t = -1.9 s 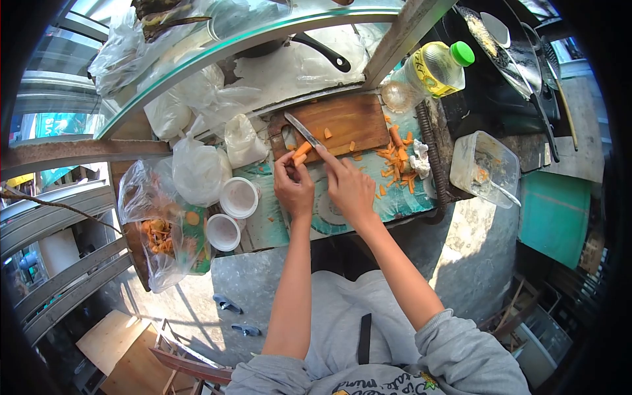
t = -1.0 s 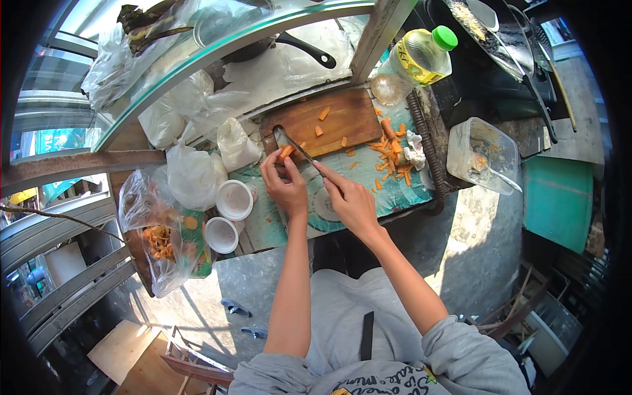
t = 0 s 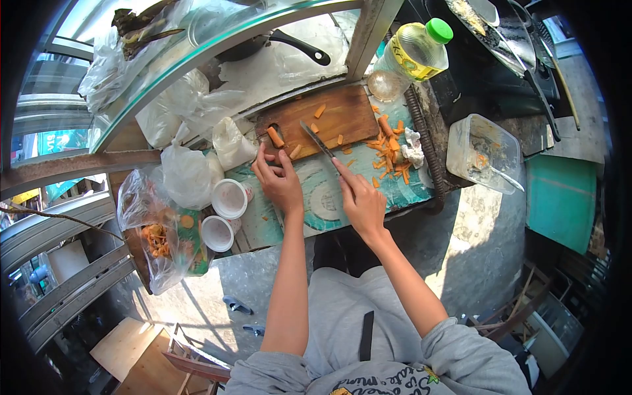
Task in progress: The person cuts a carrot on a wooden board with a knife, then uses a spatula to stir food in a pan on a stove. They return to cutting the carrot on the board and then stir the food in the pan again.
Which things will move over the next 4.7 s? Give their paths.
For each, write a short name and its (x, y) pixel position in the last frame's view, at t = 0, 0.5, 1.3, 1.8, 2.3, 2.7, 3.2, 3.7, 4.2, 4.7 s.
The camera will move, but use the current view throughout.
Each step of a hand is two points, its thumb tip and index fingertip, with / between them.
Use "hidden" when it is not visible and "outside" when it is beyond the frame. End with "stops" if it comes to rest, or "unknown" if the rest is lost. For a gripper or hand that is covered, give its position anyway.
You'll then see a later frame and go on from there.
kitchen knife: (325, 149) (316, 167) (317, 166) (337, 149) (334, 151) (333, 149) (333, 149) (346, 148) (328, 167) (323, 154)
short carrot piece: (275, 137) (278, 135) (279, 133) (298, 140) (303, 138) (305, 139) (305, 139) (302, 144) (311, 151) (311, 155)
left hand: (281, 152)/(267, 144) (287, 144)/(271, 135) (288, 139)/(270, 138) (298, 144)/(293, 144) (302, 142)/(294, 143) (306, 143)/(297, 145) (307, 142)/(298, 145) (300, 138)/(302, 146) (306, 148)/(312, 154) (307, 146)/(311, 158)
right hand: (342, 182)/(336, 161) (342, 194)/(330, 174) (345, 194)/(334, 174) (350, 183)/(349, 160) (349, 183)/(346, 160) (348, 183)/(347, 160) (350, 183)/(347, 160) (358, 178)/(352, 160) (345, 199)/(338, 179) (340, 187)/(333, 166)

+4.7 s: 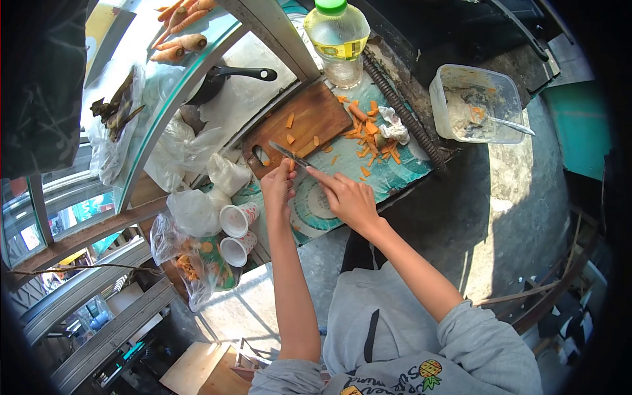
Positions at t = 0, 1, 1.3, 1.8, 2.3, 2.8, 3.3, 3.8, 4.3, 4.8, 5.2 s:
kitchen knife: (299, 161) (296, 156) (297, 154) (289, 172) (291, 165) (292, 147) (288, 176) (286, 174) (281, 168) (282, 157) (289, 163)
left hand: (286, 157)/(294, 166) (288, 165)/(297, 169) (295, 166)/(298, 168) (291, 170)/(295, 168) (289, 169)/(296, 170) (286, 169)/(297, 168) (280, 170)/(295, 166) stops
right hand: (325, 187)/(312, 169) (324, 183)/(309, 163) (326, 180)/(310, 163) (324, 190)/(307, 174) (322, 189)/(306, 172) (314, 166)/(303, 149) (321, 188)/(304, 176) (316, 192)/(301, 178) (308, 184)/(295, 170) (305, 174)/(293, 158) (319, 180)/(306, 166)

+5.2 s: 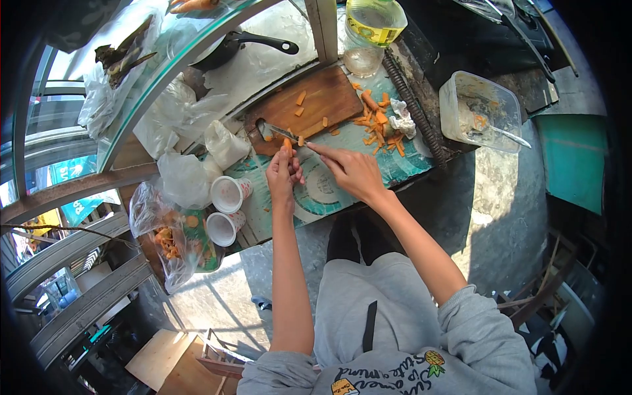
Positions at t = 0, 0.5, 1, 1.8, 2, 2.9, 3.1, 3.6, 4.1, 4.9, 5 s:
kitchen knife: (296, 139) (297, 152) (295, 153) (294, 151) (292, 150) (293, 154) (290, 151) (294, 140) (286, 154) (290, 160) (291, 160)
left hand: (281, 146)/(294, 152) (273, 146)/(290, 159) (273, 145)/(287, 162) (277, 145)/(288, 161) (276, 145)/(288, 162) stops
right hand: (325, 160)/(313, 144) (325, 172)/(313, 159) (325, 173)/(313, 160) (324, 176)/(310, 156) (322, 176)/(308, 156) (320, 175)/(310, 161) (318, 173)/(307, 156) (320, 161)/(310, 146) (315, 175)/(305, 161) (319, 180)/(309, 168) (320, 179)/(310, 167)

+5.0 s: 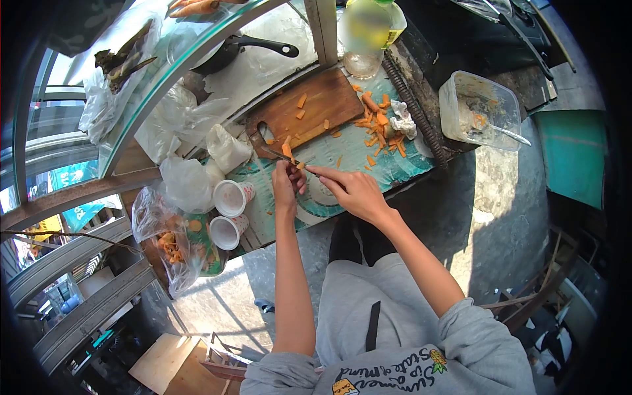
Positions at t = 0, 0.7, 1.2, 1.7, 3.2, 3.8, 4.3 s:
kitchen knife: (293, 163) (290, 153) (290, 141) (297, 168) (282, 163) (288, 143) (290, 141)
left hand: (280, 158)/(294, 168) (284, 152)/(292, 169) (277, 154)/(293, 172) (270, 154)/(283, 170) (262, 153)/(281, 167) (273, 153)/(279, 173) (269, 155)/(280, 173)
right hand: (323, 181)/(312, 170) (317, 174)/(307, 159) (313, 161)/(304, 147) (323, 185)/(313, 173) (308, 181)/(299, 166) (313, 165)/(303, 146) (314, 165)/(304, 146)

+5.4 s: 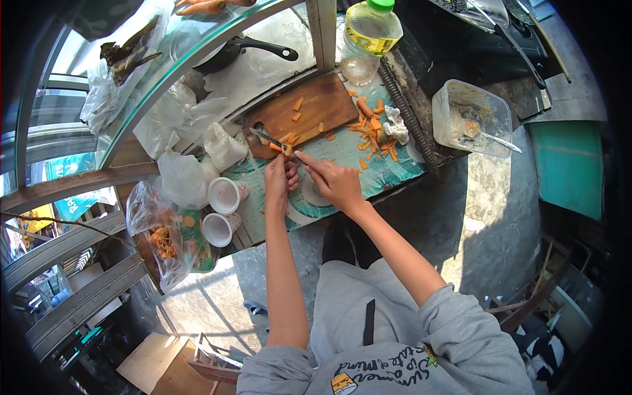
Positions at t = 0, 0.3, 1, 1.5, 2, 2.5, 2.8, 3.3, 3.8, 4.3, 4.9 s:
kitchen knife: (282, 147) (294, 135) (296, 136) (290, 146) (295, 149) (294, 153) (292, 152) (292, 154) (293, 154) (299, 152) (306, 160)
left hand: (280, 150)/(292, 160) (292, 151)/(291, 158) (288, 148)/(279, 139) (286, 151)/(280, 146) (286, 151)/(280, 150) (284, 153)/(281, 152) (283, 154)/(281, 152) (282, 153)/(279, 152) (284, 153)/(280, 152) (292, 150)/(287, 146) (290, 152)/(286, 146)
right hand: (311, 169)/(300, 151) (315, 161)/(308, 143) (317, 162)/(310, 144) (314, 168)/(305, 150) (322, 171)/(312, 155) (319, 172)/(310, 160) (319, 174)/(310, 158) (315, 177)/(309, 164) (316, 176)/(310, 164) (319, 174)/(313, 162) (322, 176)/(314, 164)

